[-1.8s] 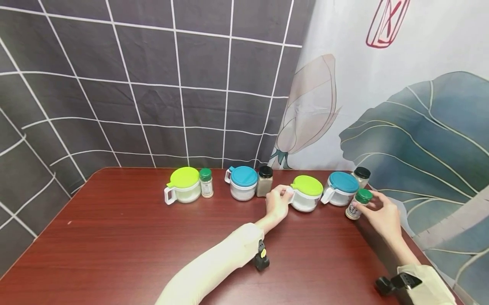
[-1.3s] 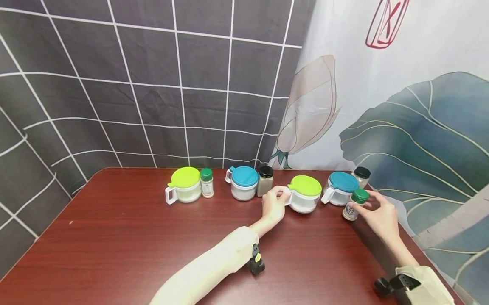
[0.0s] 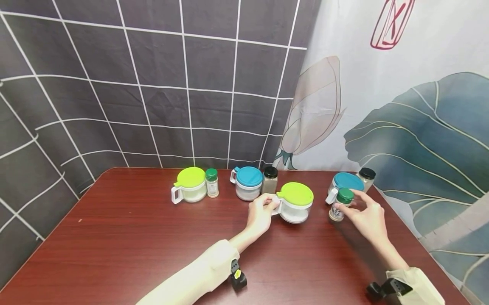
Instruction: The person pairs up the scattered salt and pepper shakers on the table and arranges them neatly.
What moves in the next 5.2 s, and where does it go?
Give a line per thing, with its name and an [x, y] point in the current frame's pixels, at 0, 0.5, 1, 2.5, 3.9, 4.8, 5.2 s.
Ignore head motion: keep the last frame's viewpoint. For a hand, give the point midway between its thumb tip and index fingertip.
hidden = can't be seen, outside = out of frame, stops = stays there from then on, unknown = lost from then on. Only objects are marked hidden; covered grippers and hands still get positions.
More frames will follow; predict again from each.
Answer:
white seasoning pot with lime-green lid: [295, 202] [283, 205] [271, 210] [237, 213] [212, 212] [201, 212] [197, 211]
small shaker with green cap: [341, 204] [335, 207] [325, 209] [287, 209] [256, 207] [242, 205] [236, 204]
left hand: [282, 201] [270, 205] [256, 211] [222, 215] [196, 216] [184, 216] [179, 216]
right hand: [347, 199] [340, 202] [330, 203] [290, 204] [258, 202] [244, 200] [237, 198]

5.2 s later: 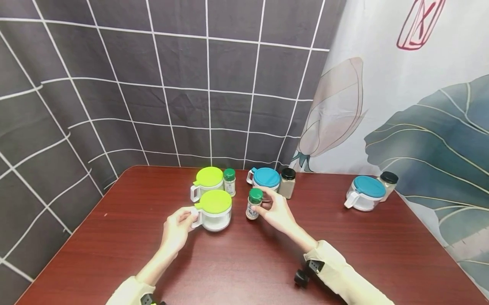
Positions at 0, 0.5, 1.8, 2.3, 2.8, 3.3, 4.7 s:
small shaker with green cap: [254, 204] [247, 204] [241, 206] [238, 205] [236, 206] stops
right hand: [256, 198] [248, 198] [243, 204] [240, 205] [238, 205] stops

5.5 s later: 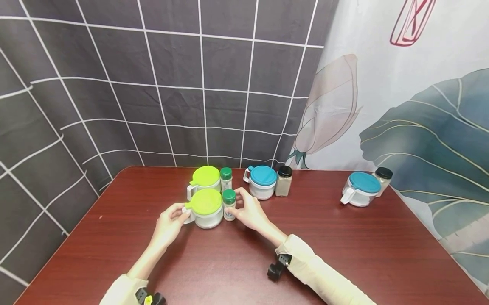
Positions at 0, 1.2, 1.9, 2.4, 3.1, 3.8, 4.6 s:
left hand: [190, 211] [186, 196] [208, 201] [231, 207] [256, 210] [270, 210] [280, 205]
right hand: [230, 204] [234, 199] [246, 202] [261, 199] [284, 200] [298, 201] [314, 198]

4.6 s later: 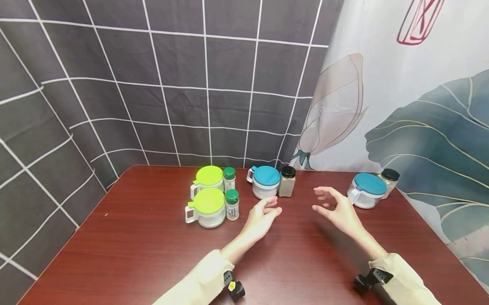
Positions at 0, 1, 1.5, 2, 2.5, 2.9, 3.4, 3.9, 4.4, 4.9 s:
left hand: [283, 206] [301, 202] [307, 198] [313, 195] [321, 193] [331, 190] [338, 188] [338, 184] [345, 185] [348, 187]
right hand: [317, 199] [338, 190] [350, 186] [361, 181] [371, 179] [376, 177] [378, 174] [386, 171] [396, 172] [401, 173]

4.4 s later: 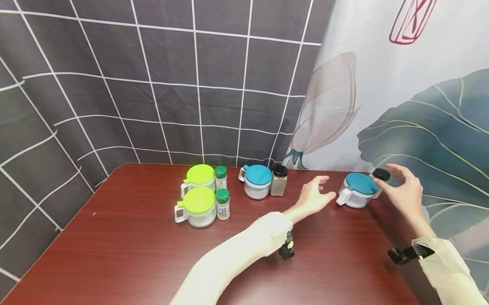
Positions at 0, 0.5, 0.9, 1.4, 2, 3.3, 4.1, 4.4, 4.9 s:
left hand: [337, 185] [339, 187] [343, 189] [347, 194] [352, 198] [352, 208] [348, 204] [345, 202] [345, 193]
right hand: [387, 172] [392, 173] [395, 175] [393, 177] [391, 177] [384, 183] [383, 183] [382, 185] [384, 187]

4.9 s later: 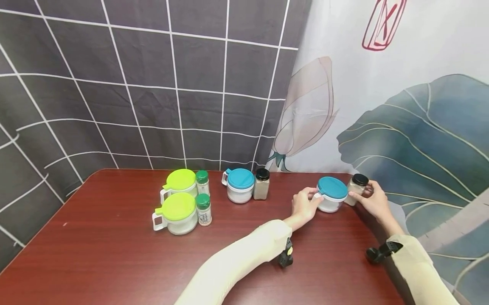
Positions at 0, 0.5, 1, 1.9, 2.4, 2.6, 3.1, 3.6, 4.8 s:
white seasoning pot with blue lid: [331, 194] [331, 195] [329, 196] [328, 196] [324, 197] [322, 197] [317, 200] [310, 201] [294, 205]
square glass shaker with black cap: [355, 188] [356, 189] [355, 189] [352, 189] [349, 191] [349, 192] [345, 195] [341, 196] [325, 197]
left hand: [325, 195] [323, 197] [320, 197] [317, 194] [313, 195] [311, 196] [306, 199] [299, 200] [282, 205]
right hand: [363, 188] [364, 189] [362, 188] [360, 188] [356, 190] [356, 191] [352, 193] [348, 194] [332, 196]

